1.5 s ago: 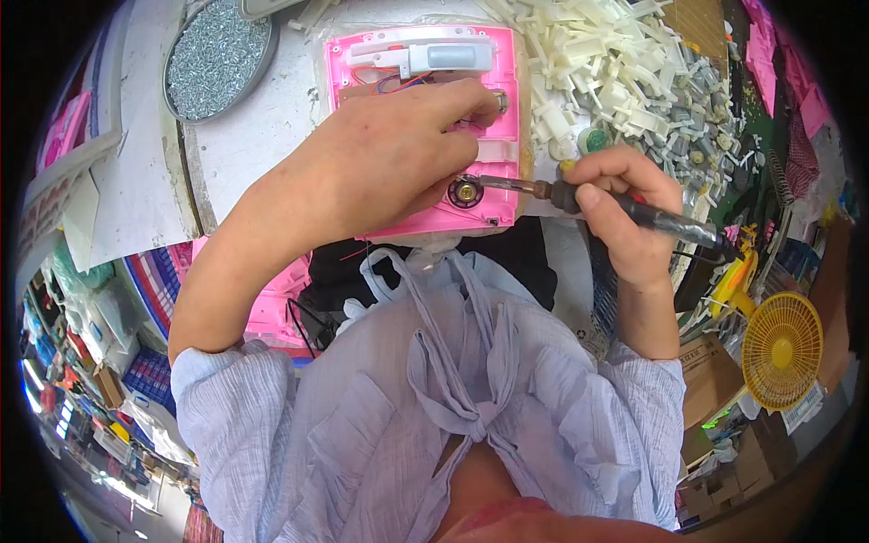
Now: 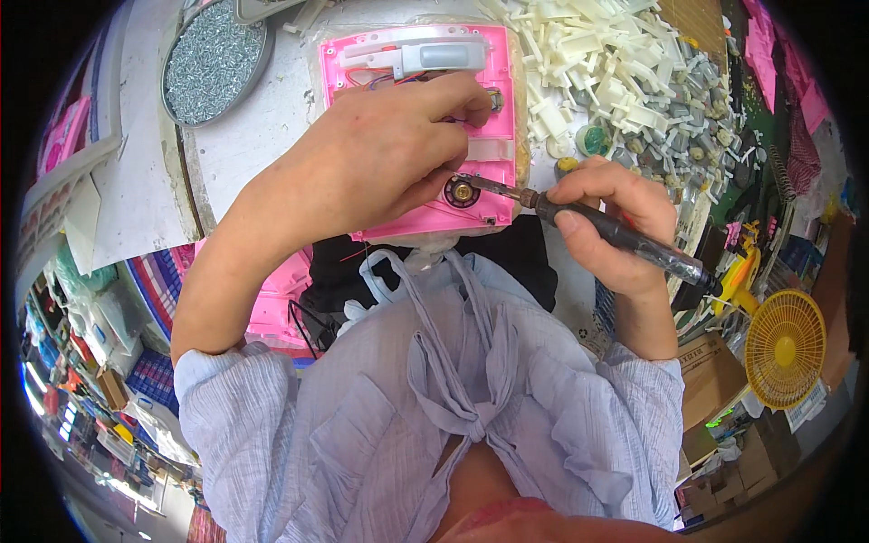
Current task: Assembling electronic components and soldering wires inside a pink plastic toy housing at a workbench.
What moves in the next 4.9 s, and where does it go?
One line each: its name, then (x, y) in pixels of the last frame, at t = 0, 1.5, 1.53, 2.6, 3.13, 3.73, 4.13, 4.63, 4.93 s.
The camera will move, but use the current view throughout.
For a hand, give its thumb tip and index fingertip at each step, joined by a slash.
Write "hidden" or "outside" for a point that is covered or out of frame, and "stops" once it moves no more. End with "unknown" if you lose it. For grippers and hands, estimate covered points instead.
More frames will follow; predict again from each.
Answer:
black soldering iron: (591, 221) (600, 241) (599, 241) (605, 248) (626, 247) (641, 241) (665, 247) (770, 278) (785, 239)
right hand: (556, 220)/(557, 192) (563, 236)/(570, 211) (563, 236)/(570, 212) (566, 241)/(577, 215) (599, 238)/(611, 207) (622, 240)/(633, 206) (651, 238)/(662, 209) (779, 279)/(780, 270) (790, 224)/(790, 225)

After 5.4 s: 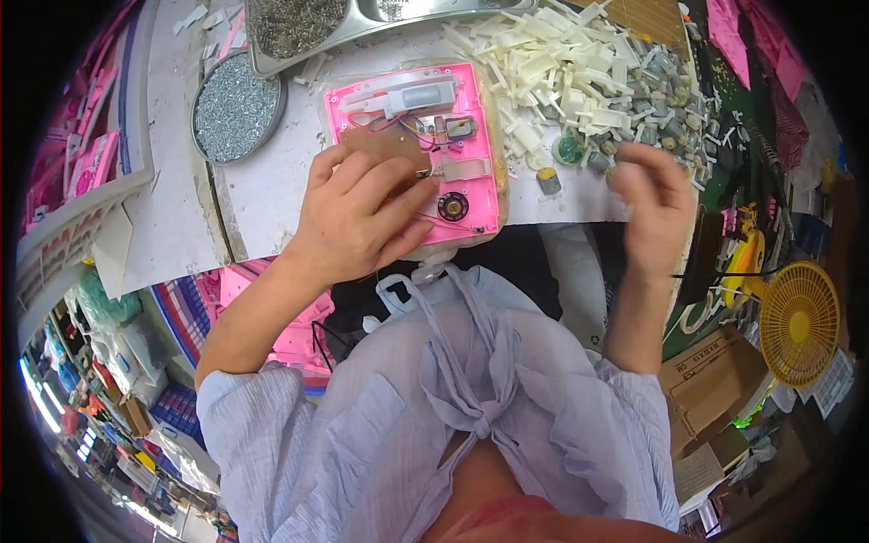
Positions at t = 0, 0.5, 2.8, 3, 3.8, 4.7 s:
pink plastic back cover: hidden hidden hidden hidden (631, 44) (432, 120)
left hand: (413, 223)/(434, 185) (436, 193)/(449, 146) (449, 118)/(463, 106) (426, 81)/(445, 60) (445, 204)/(437, 146) (401, 152)/(345, 58)
right hand: (627, 166)/(630, 146) (471, 126)/(499, 127) unknown

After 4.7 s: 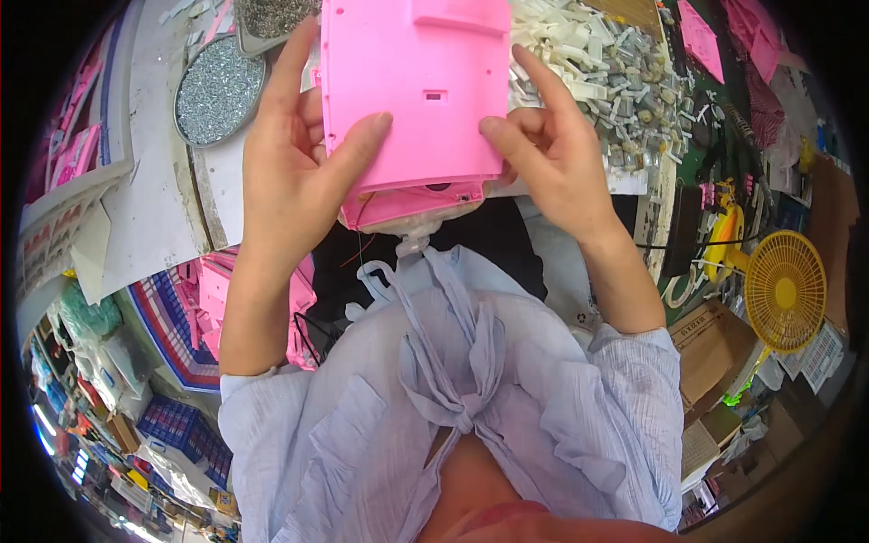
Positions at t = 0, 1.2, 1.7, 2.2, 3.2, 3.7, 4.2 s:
pink plastic back cover: (415, 88) (399, 130) stops
left hand: (387, 116)/(333, 31) (370, 187)/(335, 136) (236, 104)/(226, 104) (220, 98)/(215, 103) (259, 134)/(262, 154) (284, 144)/(287, 143) (326, 97)/(312, 107)
right hand: (490, 130)/(506, 66) (470, 181)/(442, 115) (463, 141)/(466, 126) (227, 70)/(236, 61) (499, 13)/(500, 48) (443, 43)/(457, 35) (455, 32)/(467, 20)

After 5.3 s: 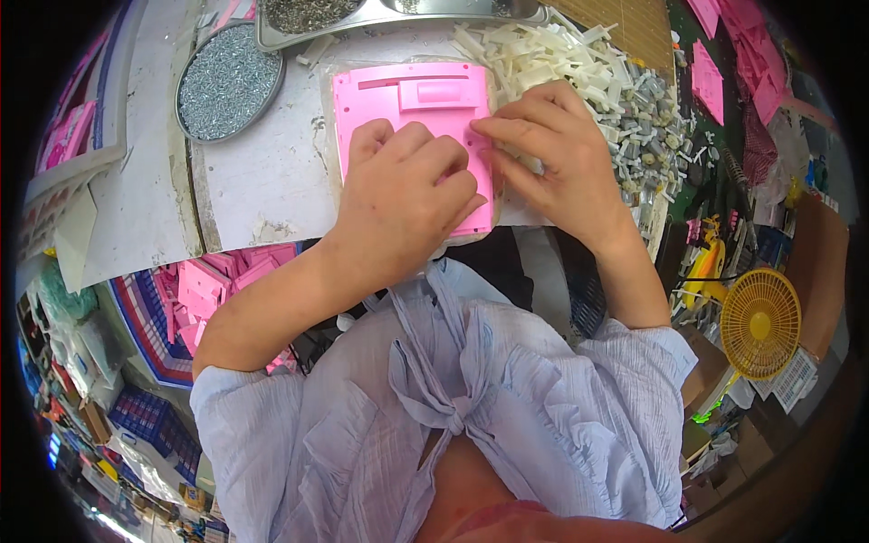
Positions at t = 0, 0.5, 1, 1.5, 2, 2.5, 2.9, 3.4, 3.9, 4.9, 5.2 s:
grey electric screwdriver: hidden hidden hidden (668, 203) (725, 266) (725, 289) (691, 308) (653, 233) (685, 287) (631, 310) (649, 189)
left hand: (465, 200)/(461, 192) (250, 82)/(235, 76) (222, 89)/(209, 99) (231, 87)/(225, 86) (465, 205)/(469, 191) (466, 238)/(457, 226) (433, 227)/(435, 216) (299, 88)/(279, 75) (216, 75)/(210, 86) (427, 207)/(420, 198) (422, 212)/(423, 196)
right hand: (494, 154)/(483, 131) (622, 21)/outside unknown

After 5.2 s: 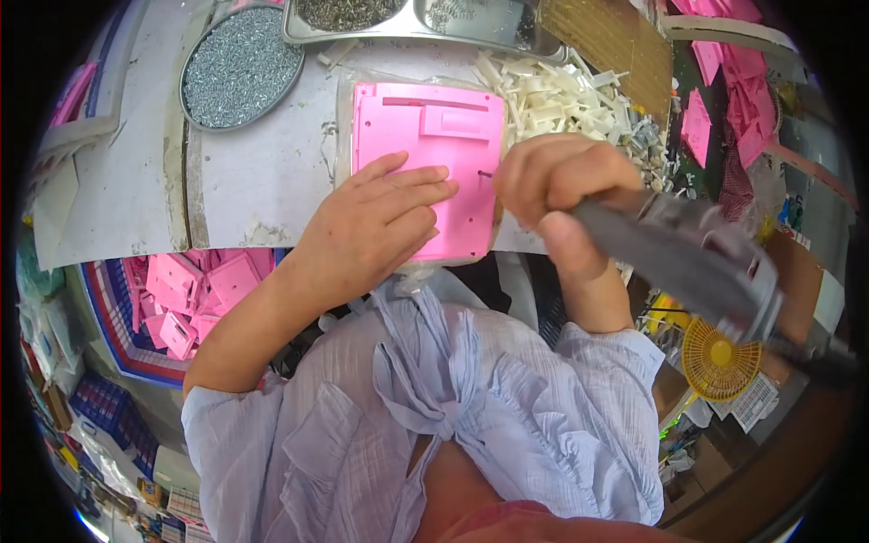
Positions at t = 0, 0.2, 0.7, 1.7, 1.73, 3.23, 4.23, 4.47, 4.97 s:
grey electric screwdriver: (652, 251) (654, 245) (660, 73) (590, 2) outside (532, 198) (485, 337) (536, 401) (434, 414)
left hand: (423, 232)/(427, 217) (422, 240)/(419, 228) (428, 238)/(423, 226) (385, 196)/(385, 188) (386, 197)/(386, 189) (312, 135)/(297, 114) (298, 161)/(292, 145) (362, 244)/(364, 235) (354, 254)/(387, 211)
right hand: (542, 234)/(560, 214) (528, 229)/(550, 207) (537, 80)/(534, 61) (448, 0)/outside (428, 7)/outside (416, 250)/(400, 140) (401, 331)/(385, 250) (481, 413)/(456, 310) (371, 364)/(386, 311)

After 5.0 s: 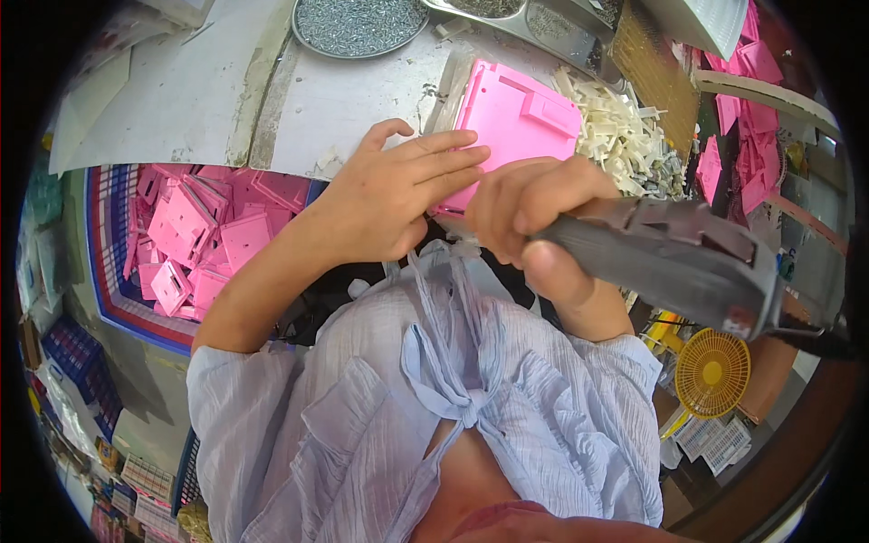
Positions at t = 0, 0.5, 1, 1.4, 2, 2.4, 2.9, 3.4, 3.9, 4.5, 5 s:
pink plastic back cover: (509, 147) (509, 147) (509, 147) (515, 153) (174, 208) hidden hidden hidden hidden hidden hidden
grey electric screwdriver: (638, 255) (743, 260) (729, 220) (709, 256) (763, 250) (785, 213) (779, 162) (769, 56) (769, 56) (769, 56) hidden
pink toy housing with circuit board and loose wires: hidden hidden hidden hidden hidden hidden hidden hidden (497, 186) (503, 150) (504, 153)
left hand: (426, 209)/(474, 173) (440, 195)/(487, 163) (506, 188)/(535, 158) (509, 188)/(540, 159) (171, 249)/(172, 258) (133, 212)/(121, 222) unknown
right hand: (520, 260)/(528, 223) (675, 248)/(673, 195) (661, 171)/(663, 147) (622, 223)/(630, 204) (754, 253)/(761, 217) (753, 203)/(737, 141) (736, 151)/(732, 93) (667, 105)/(603, 71) (581, 164)/(559, 113) (557, 168)/(566, 149) (545, 156)/(546, 146)

